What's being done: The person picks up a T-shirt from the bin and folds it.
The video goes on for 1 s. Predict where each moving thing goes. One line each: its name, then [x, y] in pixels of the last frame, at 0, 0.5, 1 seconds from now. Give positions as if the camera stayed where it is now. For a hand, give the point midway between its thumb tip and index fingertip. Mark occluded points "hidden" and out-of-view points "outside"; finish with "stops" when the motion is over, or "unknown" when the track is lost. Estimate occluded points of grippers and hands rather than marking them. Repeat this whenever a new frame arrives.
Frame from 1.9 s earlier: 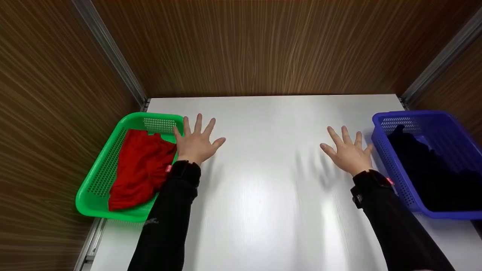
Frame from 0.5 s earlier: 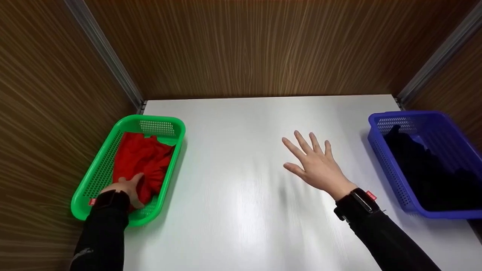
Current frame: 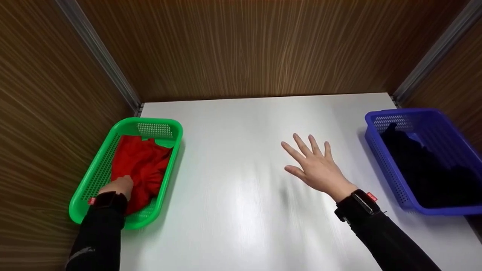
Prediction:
red T-shirt: [140, 168] [141, 168] [142, 140]

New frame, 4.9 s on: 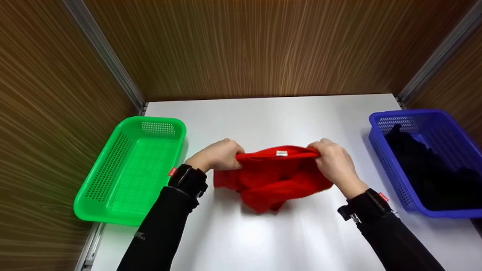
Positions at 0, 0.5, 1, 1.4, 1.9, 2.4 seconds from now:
red T-shirt: [274, 177] [276, 155] [272, 156] [275, 163] [276, 163] [284, 155]
left hand: [246, 162] [243, 124] [237, 113] [225, 124] [225, 115] [242, 98]

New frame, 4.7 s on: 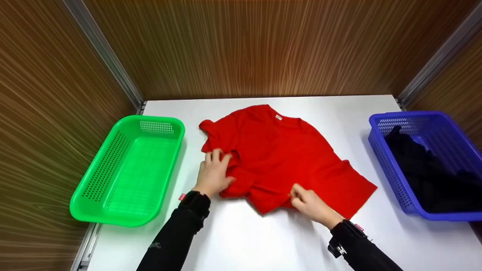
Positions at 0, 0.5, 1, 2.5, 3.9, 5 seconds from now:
red T-shirt: [280, 158] [276, 163] [268, 168] [281, 164] [279, 170] [283, 173]
left hand: [234, 161] [199, 135] [230, 165] [234, 176] [222, 186] [214, 192]
right hand: [299, 198] [289, 202] [297, 182] [286, 192] [299, 185] unknown

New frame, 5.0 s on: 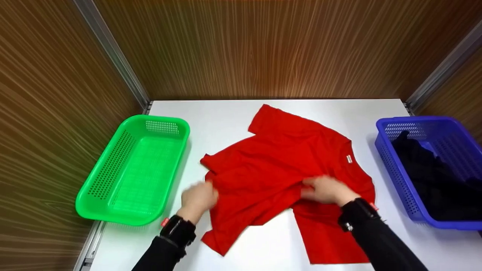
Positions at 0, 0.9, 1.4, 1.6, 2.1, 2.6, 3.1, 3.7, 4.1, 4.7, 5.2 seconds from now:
red T-shirt: [288, 176] [292, 187] [284, 176] [284, 160] [283, 151] [284, 151] [283, 148] [284, 149] [283, 161] [281, 157] [280, 157]
left hand: [218, 193] [222, 164] [218, 125] [222, 109] [233, 187] [216, 181] [214, 162] [206, 158] [211, 167] [207, 153] [208, 150]

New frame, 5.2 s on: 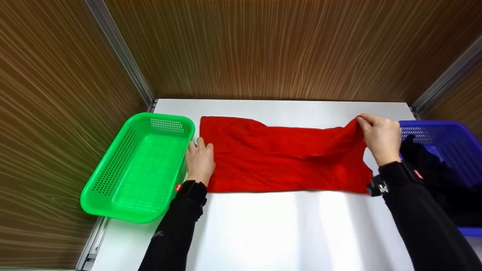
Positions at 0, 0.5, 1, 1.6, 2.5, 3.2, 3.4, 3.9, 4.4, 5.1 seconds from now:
red T-shirt: [285, 158] [279, 159] [283, 175] [284, 175] [282, 174] [278, 189] [279, 187] [279, 189] stops
left hand: [213, 150] [232, 176] [232, 199] [229, 193] [228, 148] [218, 149] [218, 149] [220, 171] [227, 183] [211, 164]
right hand: [363, 114] [342, 163] [337, 185] [330, 167] [323, 147] [331, 155] [332, 152] [338, 185] [328, 158] [318, 160]

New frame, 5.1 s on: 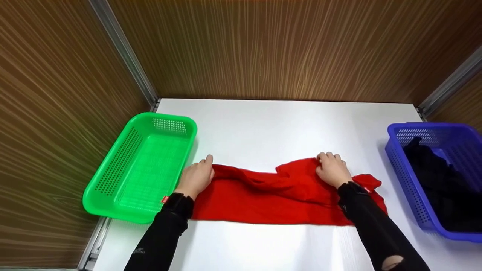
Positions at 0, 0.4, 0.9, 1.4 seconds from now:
red T-shirt: [280, 194] [281, 192] [283, 173] [285, 168]
left hand: [213, 165] [211, 153] [205, 132] [207, 130]
right hand: [322, 162] [325, 143] [348, 100] [352, 92]

